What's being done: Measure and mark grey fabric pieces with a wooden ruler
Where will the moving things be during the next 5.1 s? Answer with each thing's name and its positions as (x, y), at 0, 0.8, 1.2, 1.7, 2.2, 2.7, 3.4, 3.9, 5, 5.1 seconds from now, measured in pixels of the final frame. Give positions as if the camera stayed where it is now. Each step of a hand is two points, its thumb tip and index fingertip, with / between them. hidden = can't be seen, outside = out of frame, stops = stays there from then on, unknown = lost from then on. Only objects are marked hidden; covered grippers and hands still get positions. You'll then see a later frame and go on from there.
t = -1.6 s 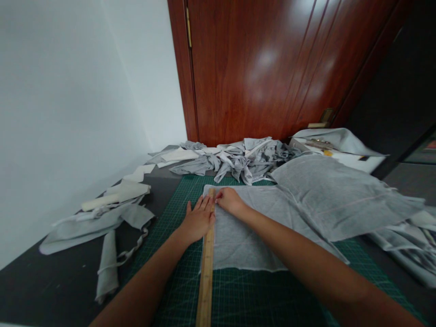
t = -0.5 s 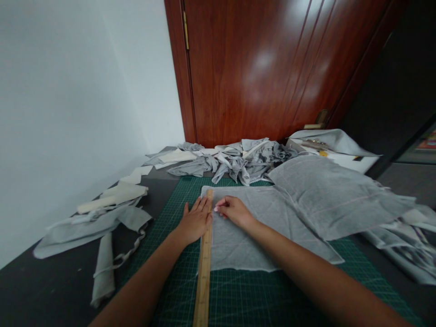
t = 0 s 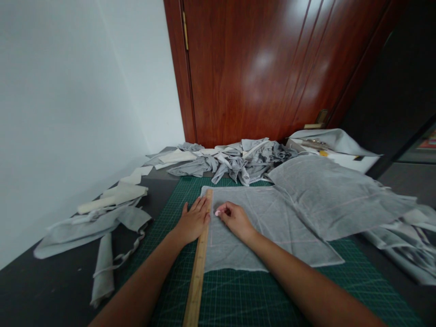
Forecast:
pink tailor's chalk: (217, 213) (216, 211) (216, 211) (216, 211) (216, 212) (215, 212) (214, 216) (214, 217) (214, 223) (214, 224)
right hand: (219, 212)/(218, 214) (216, 210)/(216, 211) (216, 210)/(217, 211) (217, 211)/(215, 212) (218, 212)/(214, 213) (217, 213)/(213, 212) (216, 216)/(212, 216) (218, 217)/(213, 217) (218, 223)/(212, 225) (217, 225)/(211, 226)

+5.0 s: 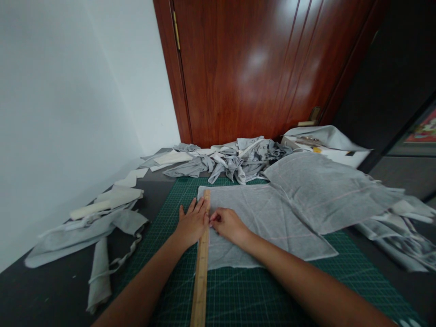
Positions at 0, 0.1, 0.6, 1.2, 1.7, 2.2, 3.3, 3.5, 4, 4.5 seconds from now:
wooden ruler: (203, 253) (203, 254) (203, 254) (195, 241) (179, 238) (181, 233) (181, 226) stops
pink tailor's chalk: (211, 223) (211, 224) (228, 239) (267, 206) (267, 206) (256, 223) (284, 197) (284, 198) (287, 201) (287, 201)
small rectangular grey fabric piece: (254, 223) (254, 223) (254, 223) (254, 223) (254, 223) (254, 223) (235, 223) (234, 224) (232, 228) (235, 235)
left hand: (205, 214)/(208, 201) (205, 214)/(208, 201) (205, 214)/(208, 201) (199, 213)/(203, 199) (184, 207)/(193, 198) (195, 207)/(198, 207) (181, 197)/(181, 198) (181, 197)/(181, 198) (197, 200)/(198, 200) (236, 230)/(244, 228)
right hand: (215, 223)/(209, 225) (214, 225)/(208, 227) (229, 241)/(228, 239) (265, 206)/(265, 208) (265, 205)/(265, 208) (261, 228)/(252, 227) (283, 196)/(281, 198) (281, 198)/(278, 194) (264, 204)/(261, 207) (244, 219)/(241, 217)

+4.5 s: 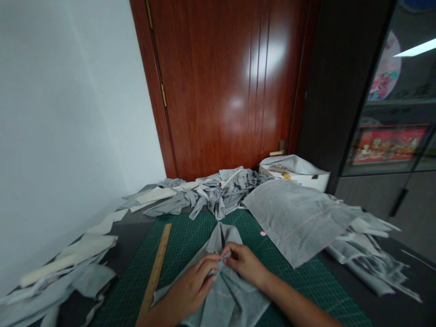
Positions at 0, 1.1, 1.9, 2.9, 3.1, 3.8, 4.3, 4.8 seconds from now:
small rectangular grey fabric piece: (218, 282) (291, 202) stops
large grey fabric piece: (172, 203) (172, 203) (172, 203) (186, 197) (185, 192) (216, 221) (233, 248) (218, 243)
left hand: (213, 275)/(221, 271) (161, 260)/(173, 243) (155, 253)/(170, 236) (171, 201)/(175, 201) (173, 183)/(177, 181) (207, 238)/(219, 228) (224, 224)/(226, 227) (183, 207)/(179, 200)
right hand: (224, 260)/(221, 258) (262, 233)/(261, 233) (260, 228)/(259, 231) (255, 228)/(249, 229) (255, 228)/(249, 229) (258, 227)/(254, 230) (261, 224)/(258, 226) (261, 224)/(261, 229)

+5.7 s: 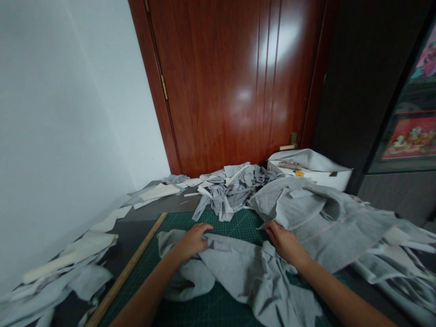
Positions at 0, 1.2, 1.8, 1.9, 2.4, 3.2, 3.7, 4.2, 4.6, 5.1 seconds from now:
large grey fabric piece: (238, 268) (210, 187) (208, 281) (203, 290) (203, 290) (211, 282) (208, 281) (204, 277) (204, 277) (203, 272)
left hand: (203, 242)/(213, 230) (118, 176)/(126, 169) (156, 302)/(142, 323) (172, 269)/(162, 314) (204, 286)/(204, 310) (196, 261)/(201, 243) (186, 262)/(191, 244) (216, 248)/(220, 233) (212, 246)/(214, 231) (206, 217)/(208, 213)
right hand: (268, 230)/(265, 231) (308, 156)/(296, 153) (300, 303)/(294, 308) (280, 274)/(275, 284) (259, 275)/(250, 270) (268, 251)/(258, 249) (275, 232)/(266, 229) (272, 227)/(268, 227) (282, 222)/(278, 222) (261, 221)/(259, 218)

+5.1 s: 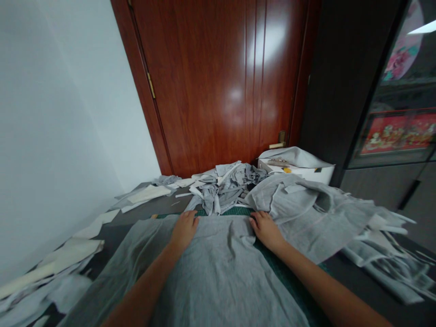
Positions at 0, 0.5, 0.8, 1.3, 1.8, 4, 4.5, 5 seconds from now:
large grey fabric piece: (194, 272) (193, 273) (195, 269) (189, 274) (191, 269) hidden (188, 269) (168, 297)
left hand: (197, 217)/(198, 214) (181, 228)/(185, 225) (210, 226)/(212, 210) (247, 312)/(255, 274) (218, 232)/(220, 220) unknown
right hand: (251, 218)/(250, 215) (245, 212)/(240, 209) (252, 204)/(246, 200) (268, 223)/(260, 220) (238, 233)/(238, 221) unknown

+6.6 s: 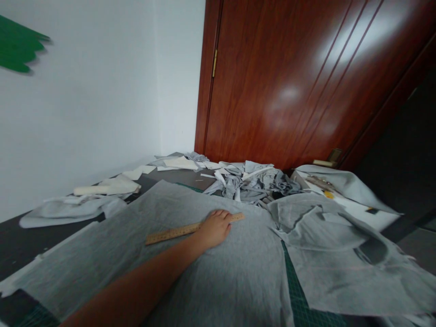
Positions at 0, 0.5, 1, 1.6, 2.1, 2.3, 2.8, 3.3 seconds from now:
wooden ruler: (195, 228) (192, 231) (190, 231) (198, 221) (191, 226) (189, 225) (188, 227) (186, 233)
left hand: (231, 226)/(235, 221) (229, 228)/(232, 222) (232, 225)/(241, 217) (232, 215)/(237, 207) (210, 224)/(216, 215) (209, 223)/(211, 218) (205, 222)/(207, 221) (201, 216)/(207, 210)

